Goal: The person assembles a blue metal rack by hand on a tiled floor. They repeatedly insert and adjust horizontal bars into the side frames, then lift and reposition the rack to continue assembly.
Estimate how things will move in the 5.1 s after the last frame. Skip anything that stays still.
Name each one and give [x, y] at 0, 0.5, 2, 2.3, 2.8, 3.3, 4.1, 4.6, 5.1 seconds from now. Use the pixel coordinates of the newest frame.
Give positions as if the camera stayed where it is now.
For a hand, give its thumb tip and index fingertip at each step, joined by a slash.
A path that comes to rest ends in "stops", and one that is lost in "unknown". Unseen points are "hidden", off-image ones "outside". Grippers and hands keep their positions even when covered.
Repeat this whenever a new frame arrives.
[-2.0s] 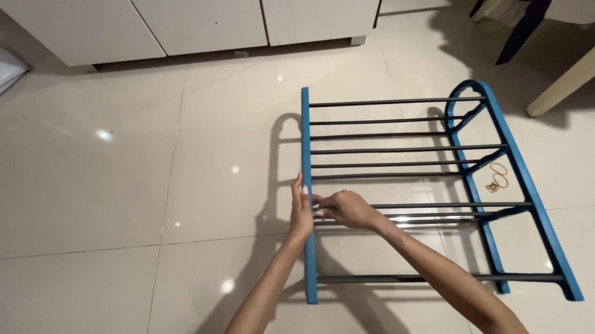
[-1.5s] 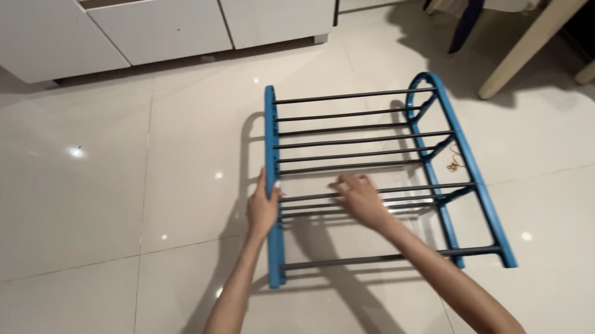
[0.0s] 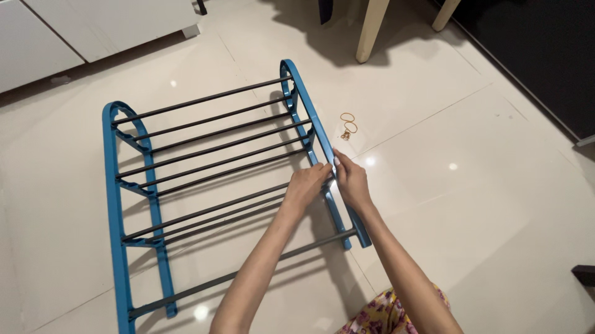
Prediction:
blue rack with black bars: [226, 178] [214, 166] [214, 178] [213, 177] [232, 169] [228, 181] [220, 178] stops
left hand: [326, 176]/[325, 172] [331, 212]/[330, 205] [314, 219]/[307, 221] [290, 234]/[280, 233] [232, 263]/[223, 259] [146, 257]/[147, 238] [143, 241]/[122, 221] [141, 242]/[121, 223] [147, 245]/[134, 232]
right hand: [338, 162]/[334, 150] [312, 141]/[315, 136] [325, 183]/[331, 180] [330, 180]/[338, 174] [355, 175]/[364, 171] [212, 276]/[217, 260] [165, 289]/[182, 284] stops

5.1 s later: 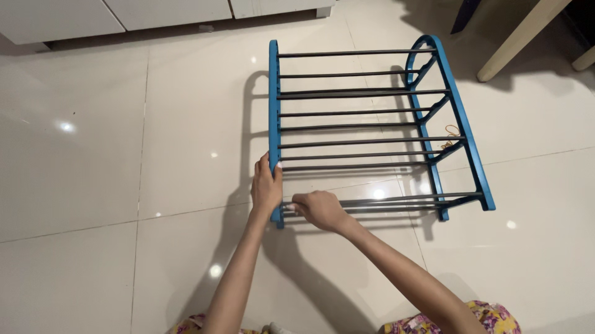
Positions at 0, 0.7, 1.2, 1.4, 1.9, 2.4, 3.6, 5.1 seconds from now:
blue rack with black bars: [361, 128] [360, 132] [363, 136] [363, 131] [362, 134] [365, 132] [362, 133] [359, 140]
left hand: [277, 167]/[268, 155] [268, 136]/[274, 144] [272, 140]/[281, 158] [270, 134]/[279, 151] [271, 136]/[276, 147] [273, 136]/[275, 144] [276, 138]/[272, 138] [276, 148]/[280, 167]
right hand: [290, 206]/[298, 207] [314, 152]/[323, 153] [299, 157]/[304, 157] [293, 152]/[297, 152] [294, 155]/[299, 155] [293, 154]/[298, 150] [296, 159]/[306, 156] [331, 173]/[333, 175]

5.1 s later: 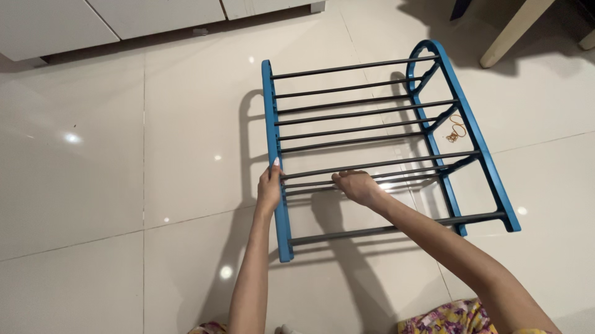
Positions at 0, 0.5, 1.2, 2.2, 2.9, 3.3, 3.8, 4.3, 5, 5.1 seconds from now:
blue rack with black bars: [364, 147] [368, 146] [370, 147] [371, 146] [373, 145] [371, 146] [365, 147] [357, 140] [346, 144] [344, 145]
left hand: [277, 161]/[283, 179] [276, 163]/[288, 172] [276, 163]/[288, 166] [276, 162]/[291, 164] [277, 163]/[293, 162] [278, 164]/[291, 170] [281, 165]/[282, 170] [259, 158]/[248, 148] [431, 178]/[428, 170] [432, 175]/[429, 171]
right hand: [337, 182]/[339, 183] [332, 185]/[334, 182] [309, 189]/[304, 186] [299, 188]/[299, 188] [298, 191]/[297, 190] [295, 190]/[296, 188] [335, 198]/[331, 174] [465, 153]/[462, 141] [473, 143]/[461, 147] [473, 143]/[461, 147]

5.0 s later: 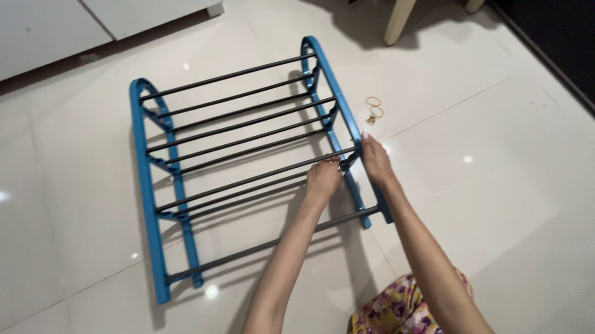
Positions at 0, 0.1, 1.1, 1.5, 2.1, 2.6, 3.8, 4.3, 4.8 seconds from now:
blue rack with black bars: [251, 158] [249, 160] [249, 162] [249, 163] [247, 165] [248, 163] [244, 164] [261, 155] [270, 163]
left hand: [341, 173]/[337, 166] [342, 169]/[340, 166] [331, 171]/[333, 172] [332, 171]/[335, 172] [331, 171]/[335, 172] [336, 165]/[338, 167] [329, 174]/[334, 172] [287, 207]/[287, 206] [192, 216]/[193, 200]
right hand: [365, 134]/[359, 138] [364, 135]/[360, 138] [361, 142]/[347, 155] [359, 141]/[347, 156] [356, 140]/[352, 153] [360, 141]/[353, 163] [354, 159]/[347, 160] [369, 141]/[371, 137] [281, 206]/[280, 203]

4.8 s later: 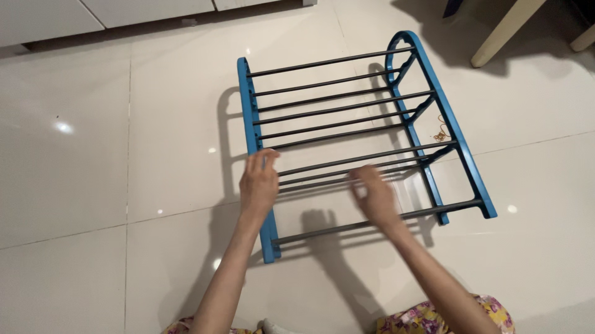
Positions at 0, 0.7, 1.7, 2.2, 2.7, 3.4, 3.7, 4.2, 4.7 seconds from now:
left hand: [271, 171]/[276, 157] [255, 165]/[248, 161] [254, 158]/[252, 165] [256, 157]/[254, 166] [256, 154]/[254, 164] [256, 150]/[255, 159] [256, 150]/[255, 160] [252, 149]/[259, 161] [254, 150]/[265, 164]
right hand: [349, 183]/[349, 180] [281, 184]/[285, 184] [273, 181]/[271, 178] [274, 181]/[276, 180] [276, 178]/[266, 174] [274, 175]/[265, 171] [268, 175]/[260, 169] [278, 175]/[276, 174] [279, 175]/[273, 173]

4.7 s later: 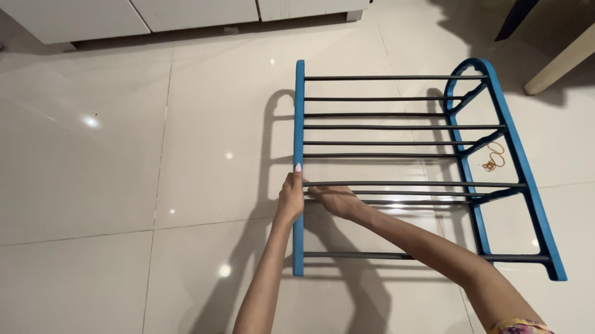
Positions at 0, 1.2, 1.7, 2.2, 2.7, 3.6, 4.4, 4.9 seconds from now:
blue rack with black bars: [402, 161] [400, 159] [399, 160] [402, 160] [400, 172] [403, 171] [397, 173] [388, 171]
left hand: [297, 167]/[304, 182] [296, 168]/[304, 173] [295, 168]/[303, 174] [296, 167]/[306, 171] [293, 181]/[315, 182] [297, 182]/[310, 190] [294, 181]/[289, 154] [280, 177]/[276, 156]
right hand: [317, 195]/[310, 192] [315, 196]/[314, 196] [314, 196]/[308, 192] [315, 195]/[311, 194] [319, 214]/[313, 213] [312, 211]/[307, 206] [378, 224]/[372, 199] [495, 185]/[499, 172]

